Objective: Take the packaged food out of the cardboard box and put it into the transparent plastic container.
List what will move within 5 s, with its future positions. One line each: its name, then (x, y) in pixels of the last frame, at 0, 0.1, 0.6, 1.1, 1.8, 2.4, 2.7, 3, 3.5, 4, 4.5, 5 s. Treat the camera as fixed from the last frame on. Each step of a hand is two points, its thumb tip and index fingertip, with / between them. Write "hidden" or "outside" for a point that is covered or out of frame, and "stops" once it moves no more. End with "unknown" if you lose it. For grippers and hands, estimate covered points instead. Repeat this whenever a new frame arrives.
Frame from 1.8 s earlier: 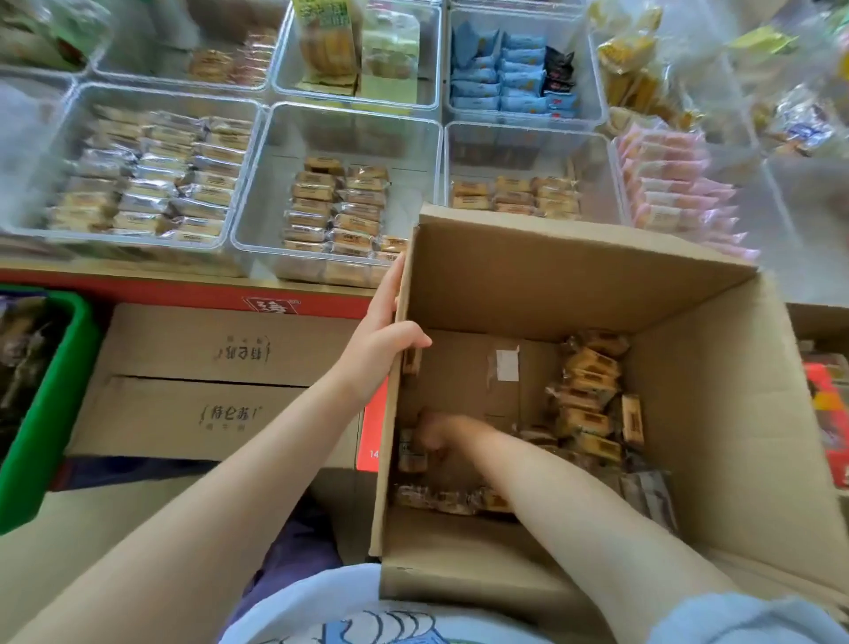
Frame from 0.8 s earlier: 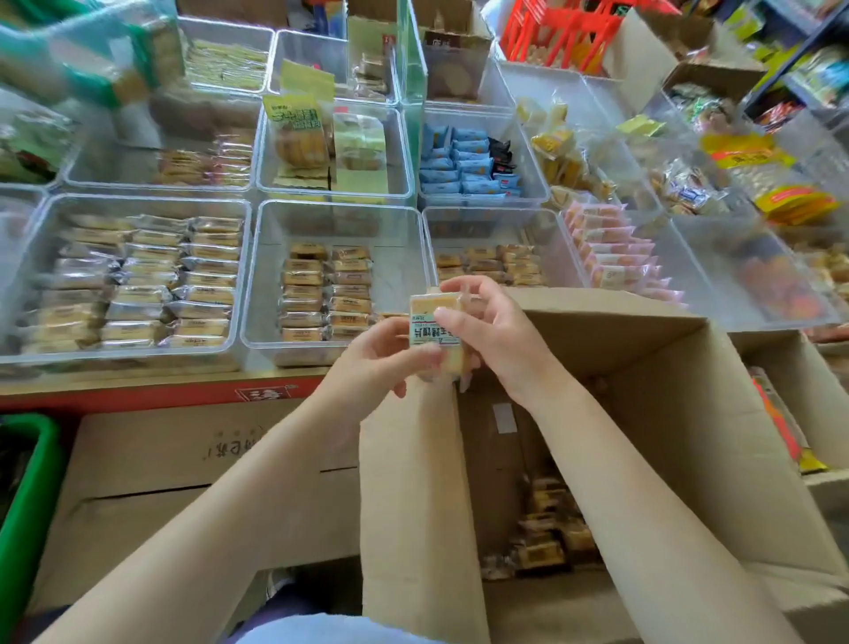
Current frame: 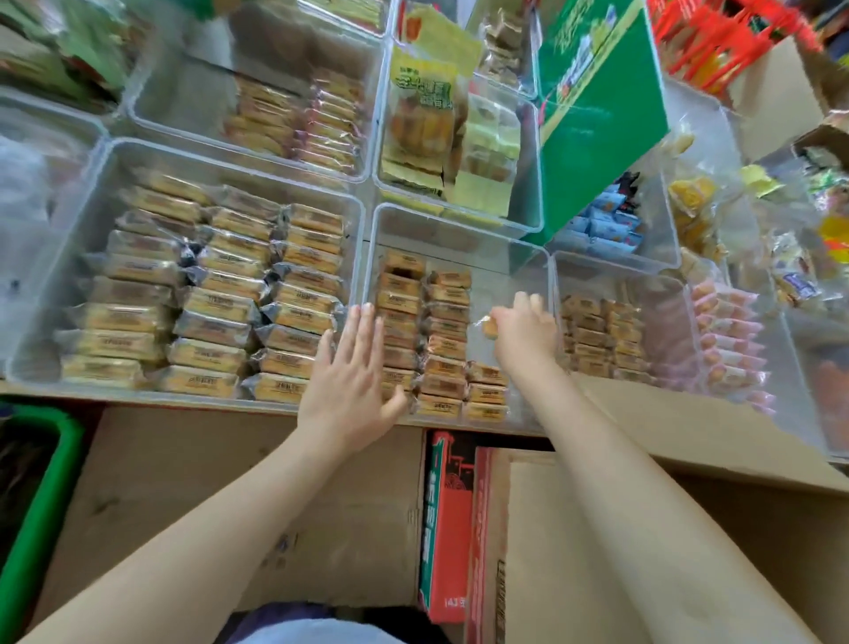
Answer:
open cardboard box: (690, 544) (690, 544) (690, 544) (690, 544) (669, 586) (687, 558) (687, 558) (687, 558) (687, 558) (687, 558) (687, 558) (676, 589)
wrapped biscuit packet: (491, 325) (484, 345) (470, 373) (489, 359) stops
wrapped biscuit packet: hidden hidden hidden hidden (498, 502) (737, 536) (584, 459) (488, 385) (490, 324) (476, 339) (490, 337) (490, 337)
left hand: (404, 378)/(373, 315) (403, 378)/(373, 315) (399, 379)/(373, 316) (633, 556)/(606, 496) (655, 616)/(631, 519) (766, 632)/(737, 523) (621, 473)/(610, 455) (474, 329)/(476, 359) (409, 370)/(383, 320) (406, 372)/(383, 322) (547, 485)/(529, 442) outside/(610, 511)
right hand: (511, 330)/(499, 315) (503, 344)/(492, 333) (467, 376)/(463, 362) (711, 515)/(682, 503) (496, 479)/(478, 483) (770, 520)/(710, 515) (685, 439)/(638, 456) (502, 373)/(489, 366) (504, 325)/(499, 316) (485, 348)/(480, 326) (685, 447)/(668, 462) outside/(621, 628)

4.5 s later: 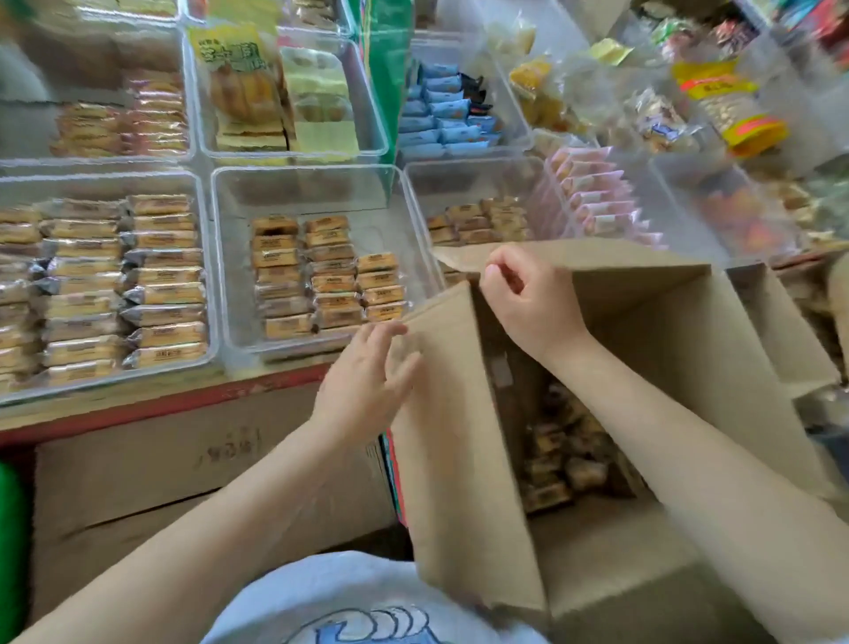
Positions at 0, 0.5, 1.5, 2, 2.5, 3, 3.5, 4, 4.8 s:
open cardboard box: (610, 438) (638, 431) (601, 392) (601, 392) (601, 392) (601, 392) (576, 419) (572, 412) (582, 373)
wrapped biscuit packet: hidden (557, 450) (363, 275) (359, 208) (369, 268) (374, 250) stops
wrapped biscuit packet: hidden hidden hidden hidden hidden hidden (582, 379) (568, 369) (472, 281)
left hand: (404, 344)/(391, 320) (531, 426)/(470, 349) (353, 294)/(335, 239) (290, 315)/(262, 277) (290, 320)/(272, 285) (298, 318)/(280, 293) (495, 380)/(466, 303) (491, 368)/(469, 304) (484, 300)/(452, 267)
right hand: (484, 261)/(481, 281) (586, 495)/(571, 470) (384, 277)/(370, 255) (373, 206)/(370, 196) (374, 258)/(370, 250) (400, 202)/(399, 221) (576, 384)/(577, 386) (568, 400)/(557, 375) (506, 285)/(480, 271)

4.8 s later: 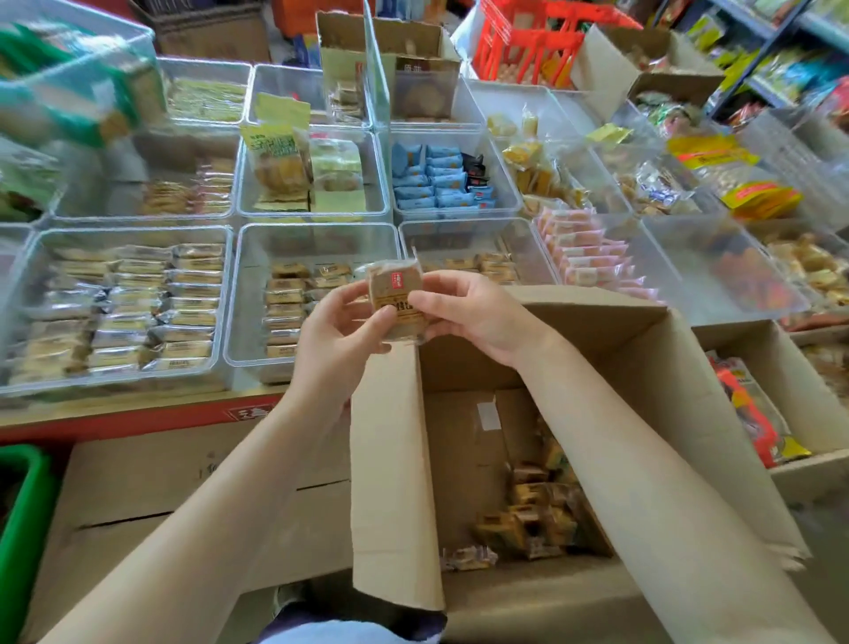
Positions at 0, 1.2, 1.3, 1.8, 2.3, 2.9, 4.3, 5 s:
open cardboard box: (557, 445) (557, 445) (557, 445) (557, 445) (541, 467) (568, 455) stops
wrapped biscuit packet: (397, 297) (358, 290) (355, 291) (361, 290) stops
wrapped biscuit packet: hidden hidden hidden hidden (557, 392) (550, 368) (354, 267) (364, 286)
left hand: (397, 310)/(380, 286) (253, 319)/(240, 290) (252, 319)/(240, 290) (376, 304)/(373, 276) (528, 354)/(518, 288) (557, 323)/(542, 294) (259, 306)/(228, 272) (256, 310)/(232, 277)
right hand: (418, 299)/(407, 292) (358, 293)/(360, 276) (350, 295)/(352, 283) (494, 281)/(487, 283) (557, 395)/(555, 370) (558, 345)/(545, 338) (364, 255)/(359, 250) (349, 267)/(356, 275)

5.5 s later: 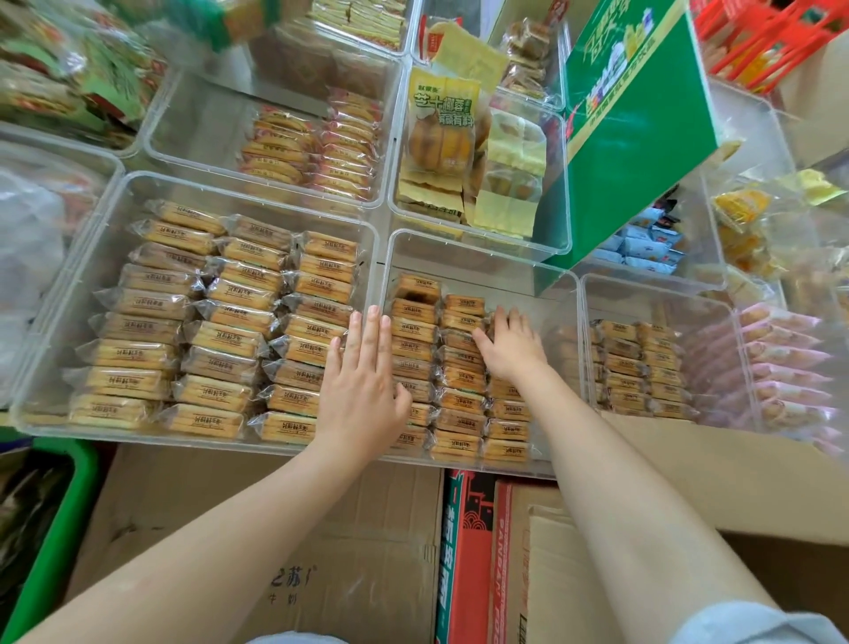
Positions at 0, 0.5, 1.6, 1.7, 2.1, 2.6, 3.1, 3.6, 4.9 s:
wrapped biscuit packet: (494, 327) (511, 322) stops
wrapped biscuit packet: hidden hidden (671, 575) (712, 575) (658, 487) (532, 279) (502, 303) (499, 308) (507, 313)
left hand: (399, 376)/(376, 316) (513, 464)/(487, 398) outside/(736, 568) outside/(788, 590) (724, 597)/(687, 454) (390, 357)/(365, 297) (390, 338)/(367, 276) stops
right hand: (478, 327)/(501, 307) (767, 462)/(745, 489) (720, 595)/(692, 572) (778, 599)/(727, 571) (722, 524)/(674, 486) (547, 288)/(541, 275) (519, 303)/(517, 290) (505, 307)/(505, 297) (470, 332)/(500, 305)

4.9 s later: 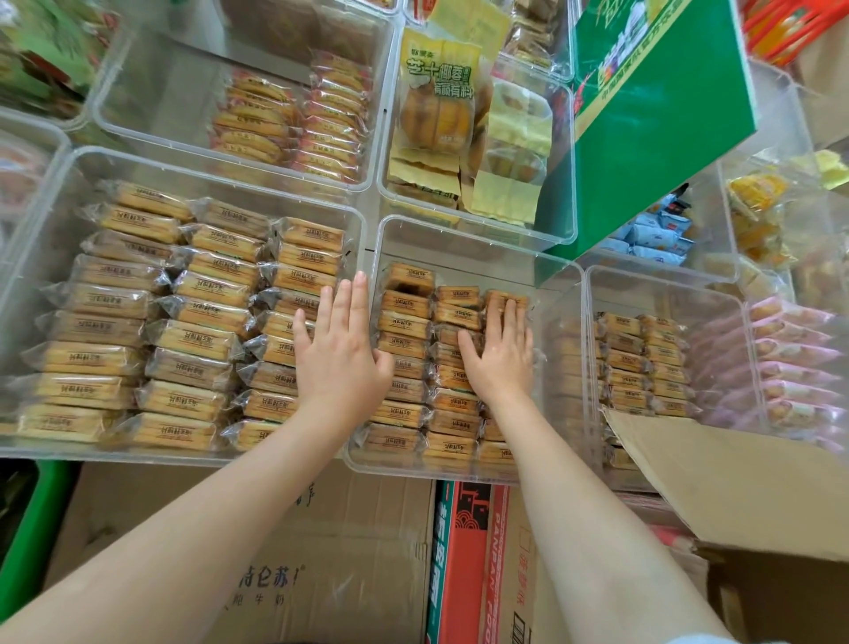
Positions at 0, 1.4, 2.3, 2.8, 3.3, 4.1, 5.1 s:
open cardboard box: (743, 544) outside (698, 608) (716, 599) (716, 599) (716, 599) outside
wrapped biscuit packet: (633, 608) (633, 608) (631, 596) (657, 491) (385, 422) (400, 413) (400, 413)
left hand: (379, 340)/(351, 269) outside/(671, 584) outside/(665, 579) (410, 480)/(375, 414) (371, 482)/(336, 400) (378, 485)/(337, 404) outside
right hand: (466, 327)/(498, 297) (693, 603)/(686, 613) (629, 615)/(625, 595) (730, 510)/(683, 487) (372, 433)/(367, 422) (459, 480)/(448, 474) outside

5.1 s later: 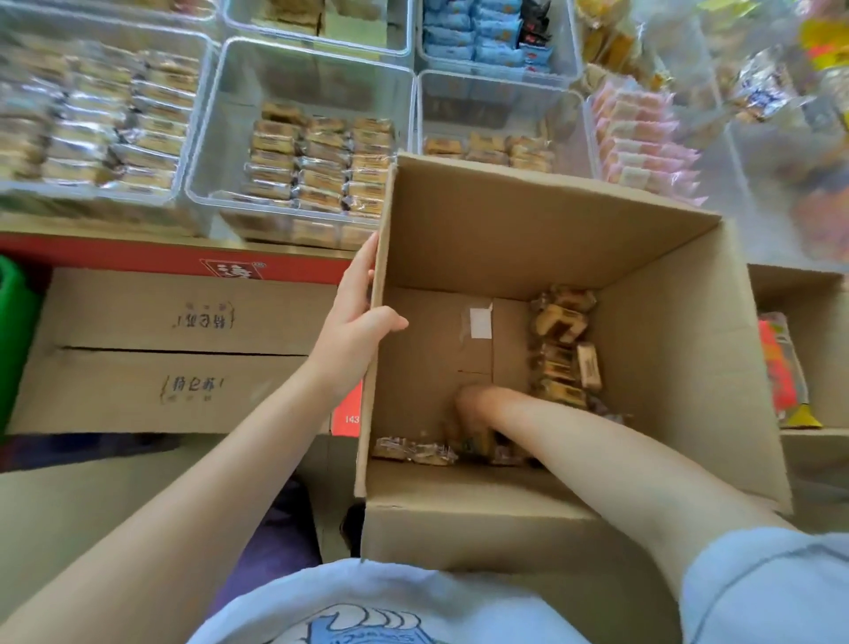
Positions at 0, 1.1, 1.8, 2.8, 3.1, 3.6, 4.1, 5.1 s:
open cardboard box: (550, 359) (318, 202) (318, 202) (557, 357) (555, 363) (550, 351) stops
wrapped biscuit packet: (467, 428) (241, 172) (246, 188) stops
wrapped biscuit packet: (431, 453) hidden hidden (436, 450) (427, 432) (390, 146) (242, 115) (200, 141)
left hand: (404, 320)/(386, 234) (198, 243)/(194, 174) (205, 228)/(201, 173) (402, 341)/(389, 247) (404, 341)/(390, 243) (354, 172)/(358, 157) (196, 174)/(186, 136) (226, 215)/(225, 178)
right hand: (471, 428)/(468, 422) (244, 173)/(252, 156) (242, 111)/(240, 122) (398, 455)/(408, 440) (409, 418)/(412, 423) (396, 147)/(378, 133) (251, 126)/(263, 114) (243, 80)/(242, 101)

